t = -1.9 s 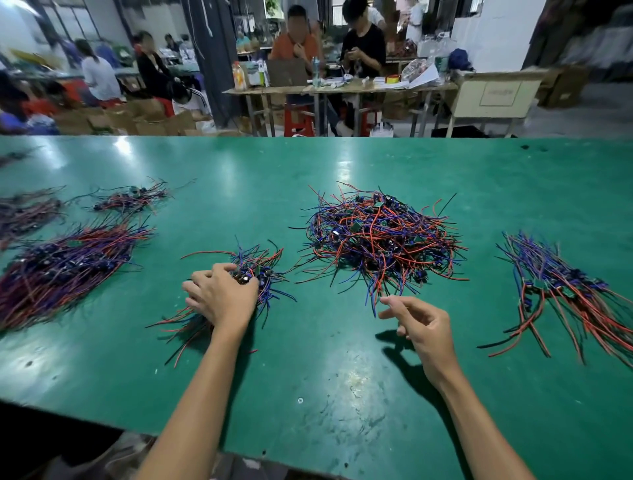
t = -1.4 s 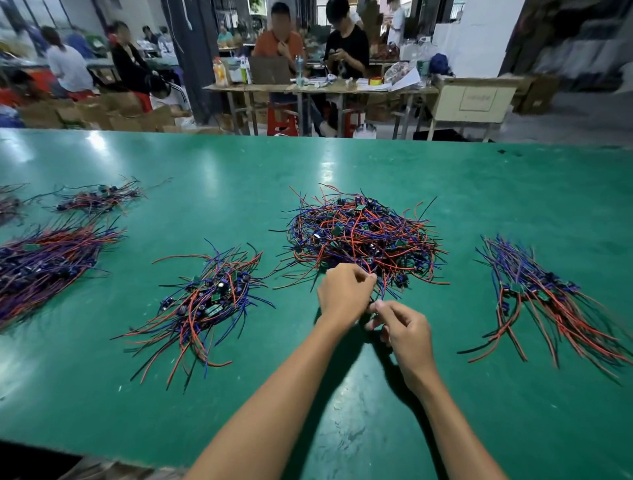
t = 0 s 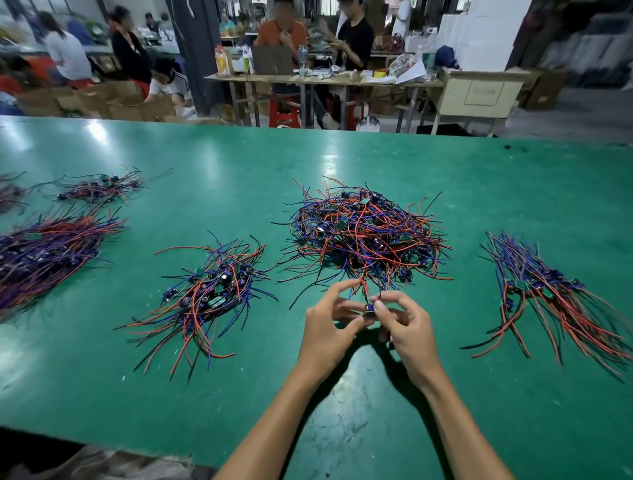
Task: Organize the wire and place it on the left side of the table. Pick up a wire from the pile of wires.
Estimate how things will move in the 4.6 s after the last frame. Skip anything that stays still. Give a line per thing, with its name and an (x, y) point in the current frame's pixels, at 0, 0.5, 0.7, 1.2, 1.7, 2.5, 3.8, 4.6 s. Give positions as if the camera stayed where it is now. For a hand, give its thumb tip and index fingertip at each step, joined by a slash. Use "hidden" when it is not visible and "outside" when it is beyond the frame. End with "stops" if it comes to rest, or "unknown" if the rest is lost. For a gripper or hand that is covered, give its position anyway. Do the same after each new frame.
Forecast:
small circuit board with colored wires: (369, 309) (331, 279) (239, 219) hidden hidden hidden hidden hidden
small circuit board with colored wires: hidden hidden hidden hidden (350, 285) (379, 311) (334, 273) hidden
left hand: (371, 319)/(363, 287) (338, 284)/(335, 269) (242, 226)/(237, 213) (299, 231)/(296, 219) (346, 268)/(346, 267) (367, 324)/(370, 322) (334, 271)/(335, 274) (333, 262)/(326, 251)
right hand: (374, 303)/(373, 303) (384, 298)/(377, 294) (377, 306)/(372, 302) (377, 308)/(371, 306) (383, 296)/(370, 297) (384, 304)/(387, 300) (384, 301)/(378, 309) (380, 308)/(375, 311)

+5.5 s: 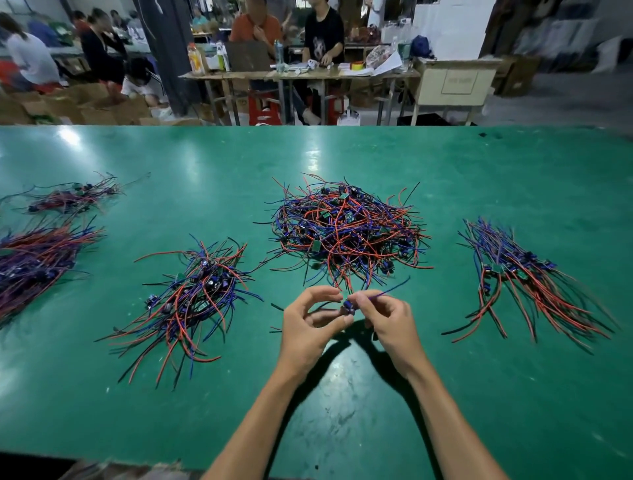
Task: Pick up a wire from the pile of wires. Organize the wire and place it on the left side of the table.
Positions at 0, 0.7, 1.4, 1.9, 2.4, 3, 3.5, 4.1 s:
small circuit board with colored wires: (348, 306) (202, 258) hidden hidden hidden hidden hidden hidden
loose black wire: hidden (305, 314) (306, 287) (240, 246) hidden hidden hidden hidden
small circuit board with colored wires: hidden hidden hidden (316, 245) (316, 245) (318, 247) (354, 295) (341, 304)
left hand: (351, 320)/(337, 295) (208, 257)/(204, 252) (304, 288)/(301, 293) (252, 253)/(241, 252) (323, 277)/(319, 281) (327, 247)/(324, 245) (359, 302)/(359, 294) (362, 311)/(349, 291)
right hand: (358, 293)/(350, 300) (369, 286)/(353, 292) (359, 299)/(352, 301) (359, 299)/(351, 300) (360, 298)/(352, 298) (362, 295)/(354, 296) (362, 285)/(355, 290) (368, 288)/(356, 288)

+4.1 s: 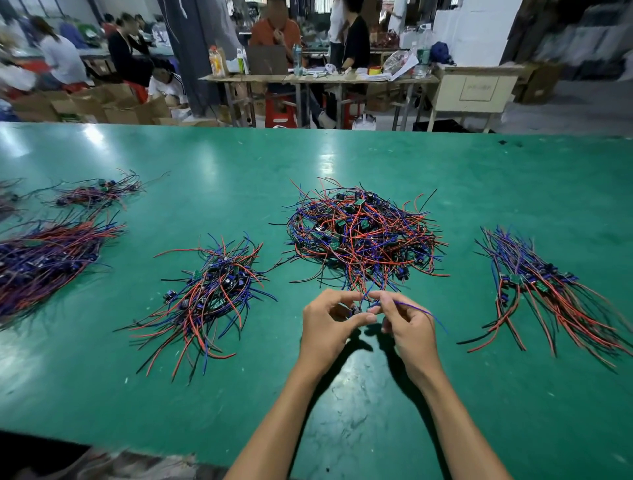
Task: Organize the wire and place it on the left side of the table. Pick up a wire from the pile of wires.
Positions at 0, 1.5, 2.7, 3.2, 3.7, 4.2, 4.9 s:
small circuit board with colored wires: hidden (317, 234) (316, 257) (362, 311) (366, 325) (363, 323) (216, 273)
left hand: (377, 315)/(365, 295) (314, 246)/(317, 229) (320, 264)/(318, 250) (365, 324)/(357, 304) (362, 334)/(350, 335) (351, 324)/(353, 330) (224, 273)/(202, 273)
right hand: (383, 293)/(371, 292) (377, 300)/(368, 300) (371, 297)/(362, 301) (371, 307)/(368, 300) (369, 314)/(376, 311) (374, 316)/(375, 310) (381, 312)/(369, 313)

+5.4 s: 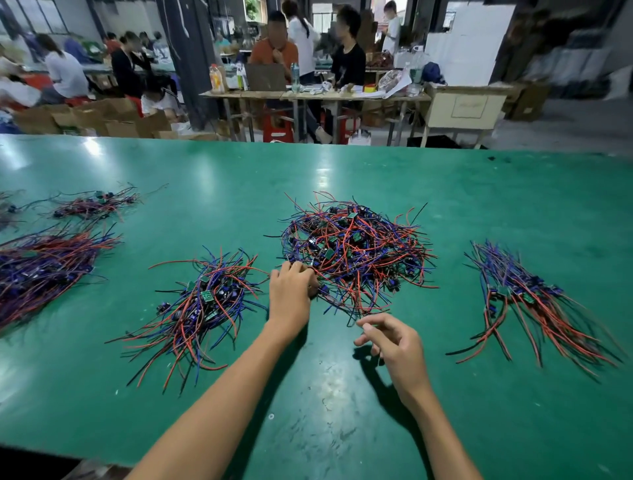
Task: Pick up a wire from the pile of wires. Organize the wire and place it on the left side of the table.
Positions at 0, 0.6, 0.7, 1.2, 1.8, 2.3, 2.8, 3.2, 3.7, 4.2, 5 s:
small circuit board with colored wires: (318, 287) (348, 330) (345, 331) (336, 323) (212, 278) hidden hidden hidden hidden hidden hidden
small circuit board with colored wires: hidden hidden hidden hidden hidden (339, 295) (352, 328) (358, 317) (361, 322) (226, 281) hidden
left hand: (309, 289)/(316, 282) (353, 339)/(345, 312) (350, 338)/(344, 315) (336, 318)/(334, 312) (212, 276)/(212, 273) (343, 297)/(340, 294) (358, 340)/(346, 309) (346, 329)/(337, 311) (341, 326)/(348, 317) (219, 292)/(218, 283) (325, 302)/(338, 303)
right hand: (364, 328)/(358, 327) (374, 314)/(366, 318) (375, 314)/(366, 317) (374, 314)/(368, 319) (366, 324)/(360, 324) (353, 331)/(348, 337) (369, 318)/(363, 322) (380, 313)/(377, 318) (381, 312)/(377, 315) (375, 318)/(369, 319) (360, 321)/(357, 325)

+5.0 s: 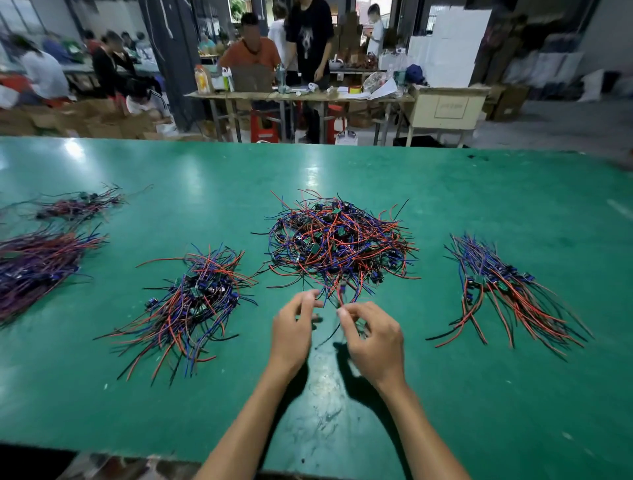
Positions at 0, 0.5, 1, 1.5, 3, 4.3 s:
small circuit board with colored wires: (320, 296) (323, 300) (288, 285) (325, 318) hidden hidden
small circuit board with colored wires: hidden hidden hidden hidden (299, 261) (274, 263)
left hand: (309, 293)/(322, 294) (322, 305)/(328, 303) (286, 289)/(288, 285) (326, 315)/(341, 311) (311, 263)/(304, 255) (270, 260)/(273, 256)
right hand: (343, 310)/(340, 313) (346, 314)/(346, 314) (350, 327)/(352, 329) (330, 315)/(330, 312) (323, 327)/(315, 326) (349, 321)/(346, 312)

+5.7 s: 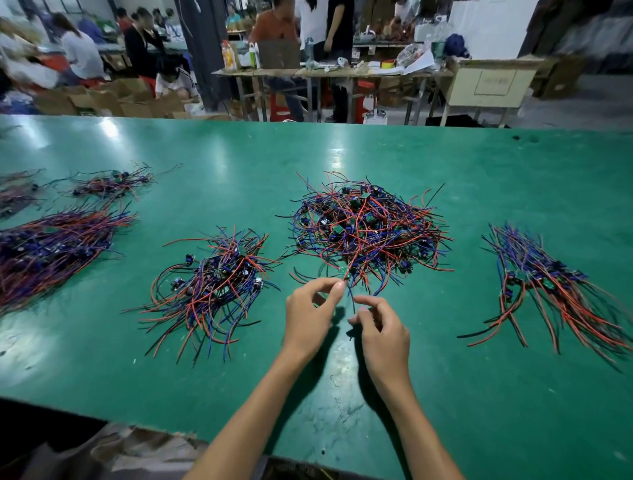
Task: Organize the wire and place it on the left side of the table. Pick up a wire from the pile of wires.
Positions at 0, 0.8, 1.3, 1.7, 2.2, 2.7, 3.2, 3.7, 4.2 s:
small circuit board with colored wires: (344, 282) (363, 301) (336, 287) (231, 260) hidden hidden hidden hidden hidden
small circuit board with colored wires: hidden hidden hidden hidden (354, 273) (357, 310) (343, 298) (252, 244) hidden
left hand: (341, 283)/(346, 285) (351, 310)/(355, 310) (333, 294)/(336, 280) (230, 266)/(226, 254) (361, 269)/(359, 278) (358, 319)/(353, 334) (343, 298)/(346, 301) (255, 239)/(253, 243) (303, 277)/(301, 271)
right hand: (362, 308)/(354, 303) (372, 302)/(363, 293) (375, 304)/(367, 282) (366, 308)/(361, 292) (366, 307)/(359, 298) (365, 301)/(354, 301) (344, 316)/(336, 324) (349, 315)/(337, 319) (387, 244)/(390, 251)

